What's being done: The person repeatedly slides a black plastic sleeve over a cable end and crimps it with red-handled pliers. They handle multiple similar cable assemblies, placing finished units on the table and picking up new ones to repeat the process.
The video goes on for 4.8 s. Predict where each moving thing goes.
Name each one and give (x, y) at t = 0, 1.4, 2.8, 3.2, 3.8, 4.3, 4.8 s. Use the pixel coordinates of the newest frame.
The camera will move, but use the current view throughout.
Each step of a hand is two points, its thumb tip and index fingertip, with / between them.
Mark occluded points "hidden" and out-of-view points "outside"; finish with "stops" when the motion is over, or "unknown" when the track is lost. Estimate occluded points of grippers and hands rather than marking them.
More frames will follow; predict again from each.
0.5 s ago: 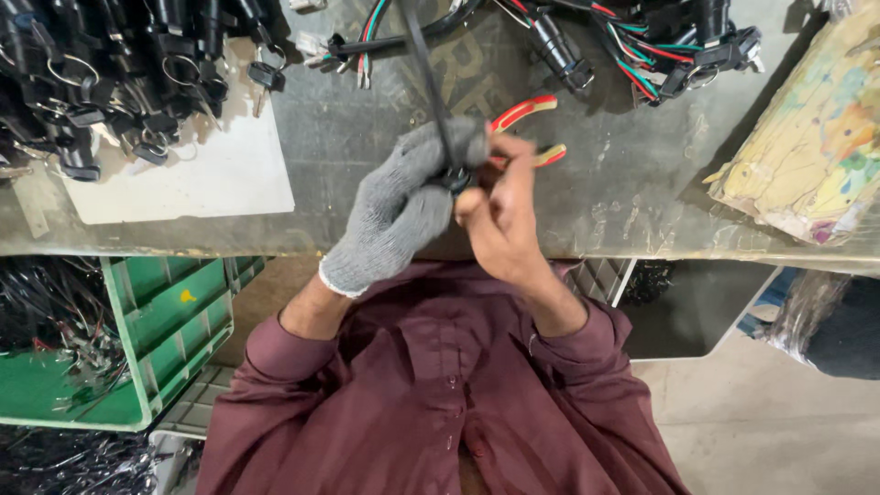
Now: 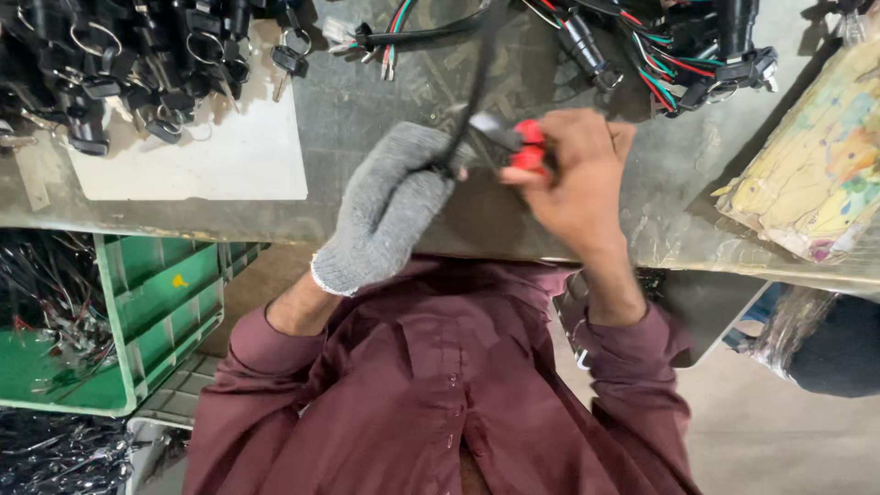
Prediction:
red-handled pliers: (524, 148) (500, 205) (489, 179) (537, 137) stops
ignition switch with black sleeved cable: (459, 131) (492, 172) (350, 186) hidden hidden hidden hidden
ignition switch with black sleeved cable: hidden hidden hidden hidden (584, 195) (523, 221) (452, 160)
left hand: (433, 184)/(450, 163) (456, 226)/(456, 166) (363, 193)/(338, 136) (338, 128)/(275, 50) (578, 222)/(576, 139) (463, 233)/(484, 176) (509, 249)/(527, 229)
right hand: (503, 174)/(533, 133) (487, 204)/(508, 191) (457, 194)/(498, 151) unknown

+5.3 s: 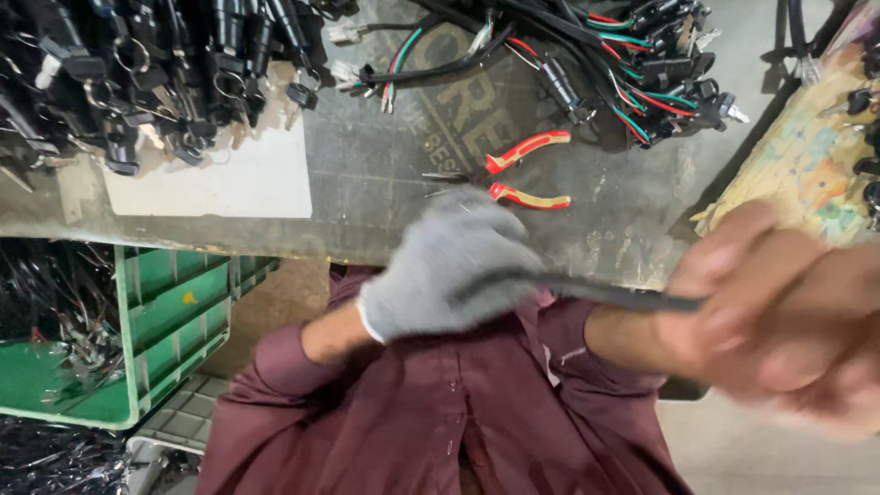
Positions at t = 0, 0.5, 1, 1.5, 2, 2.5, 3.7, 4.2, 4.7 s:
red-handled pliers: (500, 177) (500, 177) (500, 177) (500, 177) (500, 177) (500, 177) (491, 204) (492, 212) (494, 212)
ignition switch with black sleeved cable: (550, 285) (411, 182) (406, 206) (462, 151) (440, 238) (428, 129) (482, 178) (483, 184) (490, 180)
left hand: (527, 291)/(526, 263) (447, 188)/(436, 159) (465, 219)/(445, 187) (474, 214)/(463, 162) (467, 284)/(480, 257) (426, 174)/(440, 137) (456, 241)/(444, 159) (460, 237)/(441, 172) (455, 237)/(451, 167)
right hand: (871, 303)/(791, 268) (452, 221)/(465, 179) (487, 212)/(480, 173) (488, 215)/(475, 208) (478, 273)/(446, 240) (455, 247)/(480, 156) (464, 210)/(489, 188) (483, 216)/(501, 204) (466, 225)/(494, 209)

